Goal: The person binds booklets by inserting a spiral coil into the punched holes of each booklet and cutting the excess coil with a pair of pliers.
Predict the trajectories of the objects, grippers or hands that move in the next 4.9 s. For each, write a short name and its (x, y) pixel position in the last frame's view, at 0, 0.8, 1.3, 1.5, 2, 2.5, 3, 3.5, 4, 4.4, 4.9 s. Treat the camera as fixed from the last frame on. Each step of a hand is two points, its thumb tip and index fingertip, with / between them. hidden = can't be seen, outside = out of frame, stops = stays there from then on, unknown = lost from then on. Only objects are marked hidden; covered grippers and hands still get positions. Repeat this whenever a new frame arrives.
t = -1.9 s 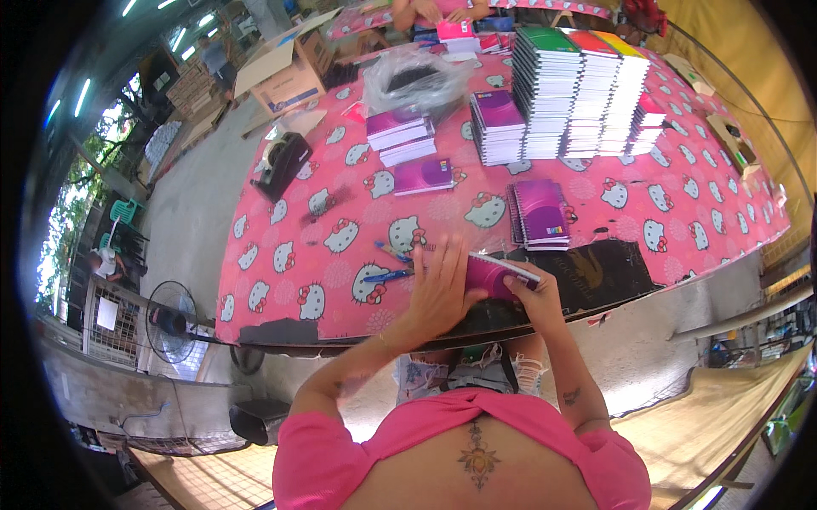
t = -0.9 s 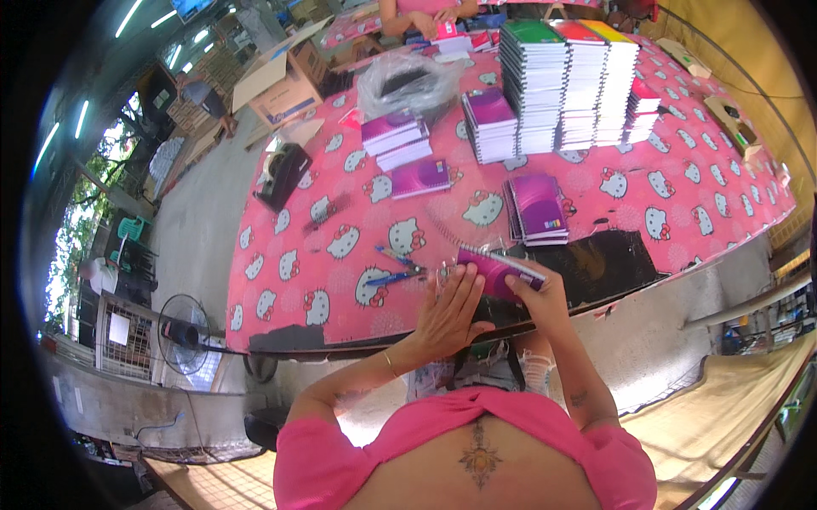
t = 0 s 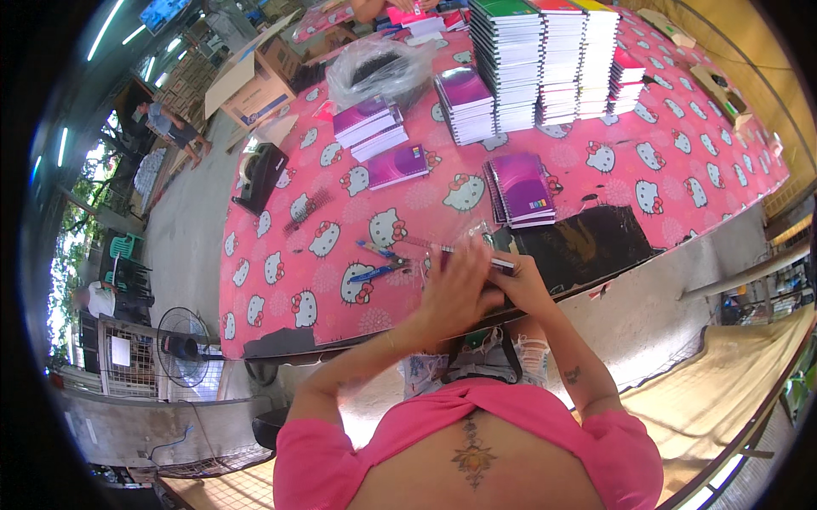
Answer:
purple booklet: (483, 260) (490, 264) (499, 269) (497, 269) (483, 254) (477, 266) (477, 266) (477, 267) (476, 258) (530, 194) (528, 187)
blue-handled pliers: (382, 263) (382, 263) (382, 263) (382, 263) (387, 264) (426, 282) (425, 283) (436, 264) (396, 266) stops
black spiral coil: (447, 250) (460, 257) (491, 260) (491, 261) (467, 267) (457, 277) (459, 278) (459, 279) (462, 267) (525, 192) (504, 193)
left hand: (498, 298)/(483, 247) (497, 277)/(487, 238) (492, 261)/(491, 251) (491, 263)/(492, 252) (404, 258)/(402, 233) (427, 261)/(437, 273) (429, 262)/(434, 276) (432, 270)/(426, 267) (432, 231)/(435, 221) (371, 127)/(372, 104) (303, 62)/(289, 44)
right hand: (486, 269)/(479, 248) (480, 273)/(477, 255) (514, 258)/(510, 252) (510, 257)/(510, 253) (506, 283)/(491, 262) (492, 305)/(480, 281) (491, 306)/(479, 281) (492, 305)/(480, 281) (501, 292)/(487, 268) (557, 220)/(553, 194) (544, 186)/(551, 164)

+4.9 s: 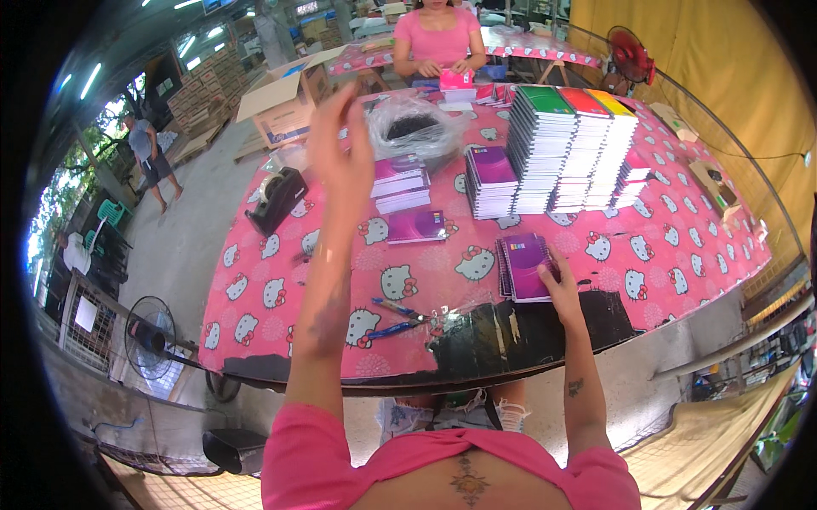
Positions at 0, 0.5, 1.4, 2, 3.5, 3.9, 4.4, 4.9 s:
purple booklet: (416, 226) (401, 227) (467, 321) (466, 317) (463, 330) (468, 339) (477, 342) (472, 345)
black spiral coil: hidden hidden (309, 252) (373, 284) (431, 285) (452, 299) (463, 309) (456, 323)
left hand: (362, 110)/(354, 88) (394, 248)/(398, 232) (355, 252)/(348, 239) (380, 274)/(381, 267) (464, 328)/(450, 287) (473, 332)/(461, 286) (471, 333)/(467, 305) (459, 335)/(460, 324)
right hand: (540, 266)/(547, 246) (554, 258)/(554, 247) (481, 325)/(481, 315) (483, 325)/(480, 309) (489, 323)/(488, 310) (486, 322)/(485, 308) (485, 333)/(484, 317) (486, 341)/(480, 327)

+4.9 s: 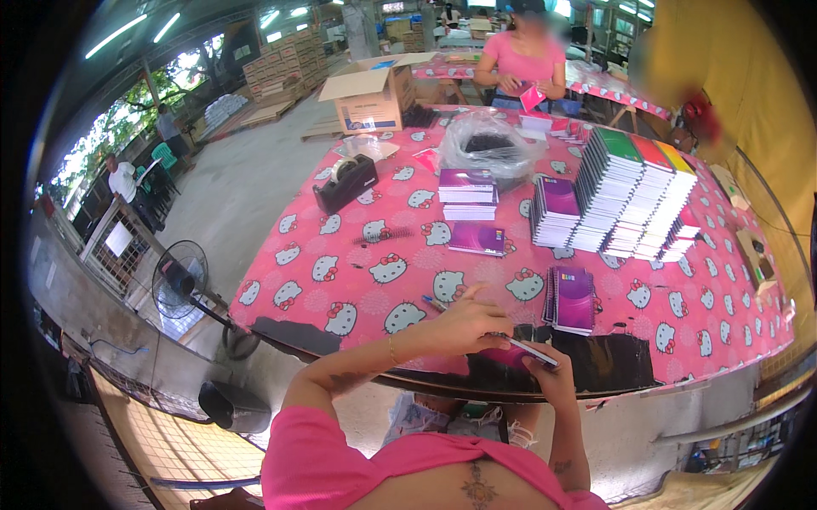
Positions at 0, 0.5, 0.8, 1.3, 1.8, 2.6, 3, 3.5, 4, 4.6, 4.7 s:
purple booklet: (521, 353) (528, 350) (523, 356) (519, 348) (517, 344) (524, 351) (511, 340) (504, 341) (533, 357) (533, 353) (529, 349)
black spiral coil: (504, 335) (513, 331) (514, 335) (504, 332) (496, 327) (512, 336) (504, 321) (505, 326) (533, 350) (535, 347) (525, 343)
left hand: (504, 347)/(507, 337) (523, 357)/(523, 307) (526, 352)/(519, 298) (504, 335)/(502, 329) (505, 336)/(507, 321) (520, 374)/(522, 320) (527, 380)/(534, 330) (526, 390)/(533, 344) (531, 355)/(536, 347) (523, 355)/(536, 339) (510, 345)/(521, 324)
right hand: (525, 359)/(523, 346) (523, 353)/(526, 336) (523, 354)/(524, 337) (520, 352)/(519, 339) (519, 353)/(517, 338) (518, 352)/(516, 338) (521, 355)/(521, 337) (517, 361)/(517, 345) (544, 363)/(545, 348) (543, 352)/(547, 341) (534, 360)/(539, 343)

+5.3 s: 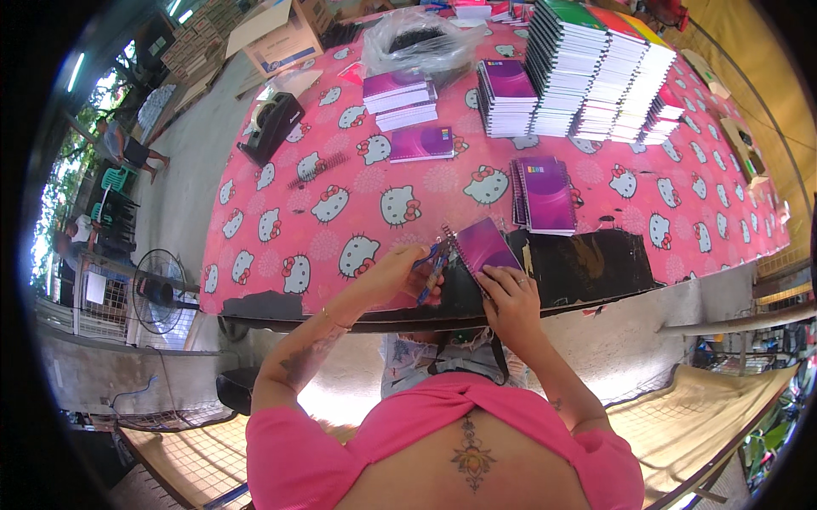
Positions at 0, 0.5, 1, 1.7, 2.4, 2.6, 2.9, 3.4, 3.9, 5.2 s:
purple booklet: (486, 251) (487, 252) (491, 253) (490, 254) (556, 179) (543, 185) (545, 191) stops
purple booklet: (421, 143) (421, 143) (421, 143) (421, 143) (421, 143) (421, 143) (421, 143) (423, 145) (430, 147) (500, 248)
blue-handled pliers: (433, 266) (436, 262) (437, 264) (428, 261) (404, 273) stops
black spiral coil: (465, 259) (466, 259) (471, 261) (471, 264) (535, 180) (522, 187) stops
left hand: (424, 248)/(437, 263) (429, 244)/(437, 262) (432, 242)/(441, 260) (424, 269)/(431, 246) (376, 242)/(378, 230) (374, 222)/(375, 214) (383, 18)/(383, 10) (415, 169)/(424, 150) (437, 167)/(434, 140) (479, 249)/(486, 224)
right hand: (488, 298)/(481, 276) (489, 300)/(482, 276) (491, 299)/(483, 276) (490, 298)/(482, 274) (545, 229)/(547, 202) (508, 242)/(525, 206) (483, 277)/(484, 255) (483, 276)/(484, 254) (480, 271)/(480, 247) (508, 261)/(518, 239)

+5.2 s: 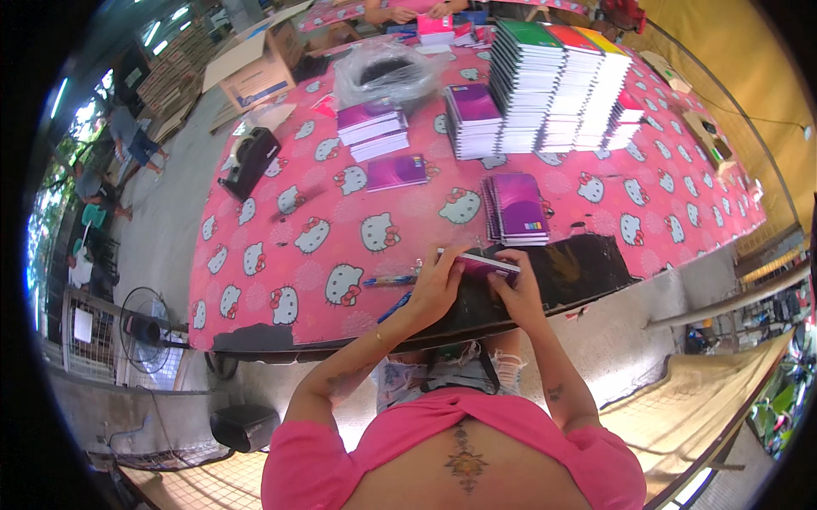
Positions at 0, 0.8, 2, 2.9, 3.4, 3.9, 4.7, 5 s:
purple booklet: (483, 265) (479, 267) (482, 277) (492, 274) (486, 279) (501, 281) (511, 286) (506, 287)
black spiral coil: hidden (314, 199) (436, 263) (432, 223) (465, 259) (486, 271) (497, 276) (493, 279)
left hand: (463, 268)/(468, 244) (338, 196)/(332, 189) (447, 268)/(448, 257) (473, 298)/(456, 247) (477, 295)/(454, 242) (489, 288)/(488, 256) (506, 296)/(503, 256) (495, 289)/(490, 274)
right hand: (491, 277)/(499, 256) (491, 276)/(487, 260) (494, 284)/(488, 270) (496, 278)/(490, 260) (479, 290)/(474, 272) (496, 285)/(493, 271) (507, 280)/(504, 268) (499, 288)/(495, 276)

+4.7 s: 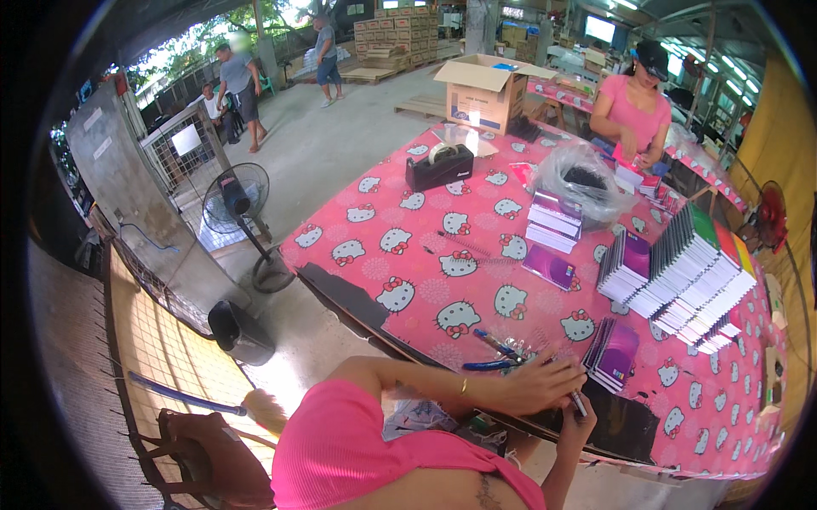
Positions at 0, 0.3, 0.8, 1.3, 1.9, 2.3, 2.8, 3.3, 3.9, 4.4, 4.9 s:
purple booklet: (574, 402) (570, 401) (556, 397) (558, 391) (553, 391) (548, 393) (560, 384) (565, 395) (552, 381) (562, 397) (567, 402)
black spiral coil: (569, 389) (566, 390) (549, 383) (555, 372) (550, 371) (537, 359) (562, 348) (565, 373) (561, 365) (569, 390) (574, 398)
left hand: (564, 407)/(585, 377) (563, 397)/(566, 385) (533, 407)/(539, 385) (551, 391)/(561, 375) (547, 388)/(551, 373) (529, 414)/(547, 369) (535, 418)/(560, 382) (557, 415)/(582, 365) (539, 436)/(567, 395) (566, 395)/(579, 387) (567, 397)/(574, 389)
right hand: (568, 397)/(572, 387) (558, 400)/(561, 390) (552, 399)/(557, 384) (552, 399)/(556, 386) (548, 399)/(555, 383) (553, 396)/(560, 381) (565, 394)/(568, 380) (558, 397)/(566, 381) (557, 397)/(564, 383) (550, 396)/(560, 382) (578, 406)/(581, 400)

